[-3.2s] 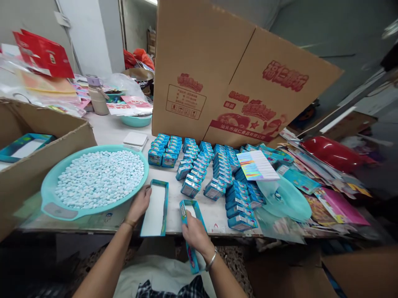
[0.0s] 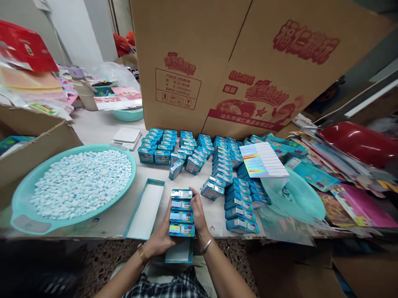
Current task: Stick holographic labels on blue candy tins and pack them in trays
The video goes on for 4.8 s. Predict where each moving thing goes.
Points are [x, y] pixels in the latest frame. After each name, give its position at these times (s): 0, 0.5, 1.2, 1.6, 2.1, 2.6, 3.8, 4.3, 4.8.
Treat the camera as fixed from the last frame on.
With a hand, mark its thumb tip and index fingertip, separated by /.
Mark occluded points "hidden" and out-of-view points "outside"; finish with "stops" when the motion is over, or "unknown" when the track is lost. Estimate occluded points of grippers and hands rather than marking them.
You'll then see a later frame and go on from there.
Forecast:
teal cardboard tray: [180, 247] [180, 247] [191, 217] [182, 216] [180, 215] [184, 206] [203, 205] stops
bunch of four blue candy tins: [182, 213] [185, 203] [204, 191] stops
pair of blue candy tins: [212, 189] [212, 189] [210, 192] [213, 220] [184, 221] [185, 216] [205, 217] stops
left hand: [186, 239]/[171, 197] [186, 224]/[174, 193] [183, 215]/[174, 194] [179, 225]/[177, 202] [181, 231]/[176, 208] [188, 227]/[175, 205] [182, 191]/[179, 179] [196, 161]/[197, 163] [199, 160]/[197, 160]
right hand: [193, 195]/[189, 190] [192, 186]/[189, 181] [213, 198]/[211, 181] [221, 229]/[209, 201] [193, 234]/[180, 207] [181, 230]/[183, 200] [199, 154]/[202, 151] [197, 155]/[200, 154] [198, 155]/[199, 153]

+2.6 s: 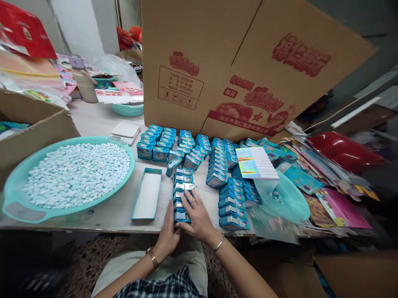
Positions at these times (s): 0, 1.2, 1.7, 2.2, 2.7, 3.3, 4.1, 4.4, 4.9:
teal cardboard tray: [182, 200] [199, 202] stops
pair of blue candy tins: [182, 212] [201, 213] stops
bunch of three blue candy tins: [194, 158] [194, 159] [193, 160] [193, 159] [159, 188] [151, 211] [154, 209] [155, 214] [155, 213]
left hand: [184, 222]/[172, 201] [181, 187]/[177, 175] [194, 159]/[195, 162] [198, 159]/[196, 158] unknown
right hand: [178, 224]/[181, 196] [197, 153]/[201, 150] [195, 153]/[198, 153] [197, 154]/[198, 152] [169, 174]/[168, 168] [159, 189]/[158, 191] [157, 191]/[158, 195] [158, 192]/[156, 198] [185, 159]/[183, 150]

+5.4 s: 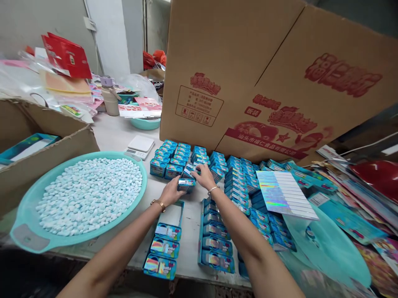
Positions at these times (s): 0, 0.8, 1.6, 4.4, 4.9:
teal cardboard tray: [166, 238] [166, 238] [165, 240] [143, 217] [143, 217]
bunch of three blue candy tins: [188, 178] [191, 183] [192, 190] [153, 194] [153, 194]
left hand: [184, 191]/[182, 176] [192, 199]/[189, 170] [166, 200]/[166, 187] unknown
right hand: [192, 172]/[195, 169] [199, 179]/[192, 173] [192, 197]/[190, 169] [306, 189]/[311, 182] unknown

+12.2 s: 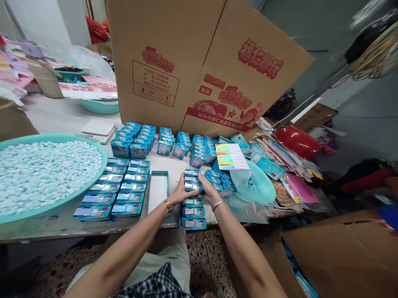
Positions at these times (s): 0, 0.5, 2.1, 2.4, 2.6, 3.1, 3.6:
teal cardboard tray: [159, 191] [159, 191] [159, 191] [159, 191] [159, 191] [172, 193] [167, 188]
teal cardboard tray: [193, 208] [193, 208] [170, 191] [110, 190] stops
bunch of three blue candy tins: [193, 214] [193, 214] [166, 203] [104, 195] stops
bunch of three blue candy tins: [193, 180] [192, 183] [176, 163] [119, 163] [116, 161] stops
left hand: [198, 192]/[187, 171] [185, 174]/[186, 171] [163, 167]/[170, 161] [105, 157]/[124, 164] [75, 166]/[87, 161] [172, 203]/[168, 190] [170, 196]/[164, 182]

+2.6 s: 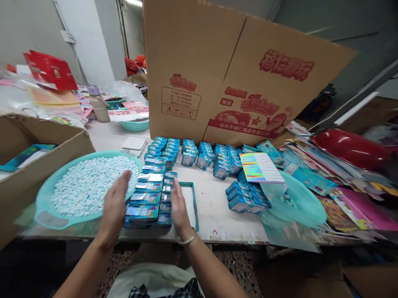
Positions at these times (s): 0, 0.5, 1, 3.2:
teal cardboard tray: [188, 205] [199, 204] [194, 199] [191, 199]
bunch of blue candy tins: [221, 167] [221, 167] [221, 167] [209, 185]
left hand: [127, 178]/[134, 173] [202, 215]/[196, 201] [197, 207]/[190, 193] unknown
right hand: [173, 190]/[174, 179] [206, 215]/[205, 199] [216, 196]/[213, 190] [206, 166]/[206, 171]

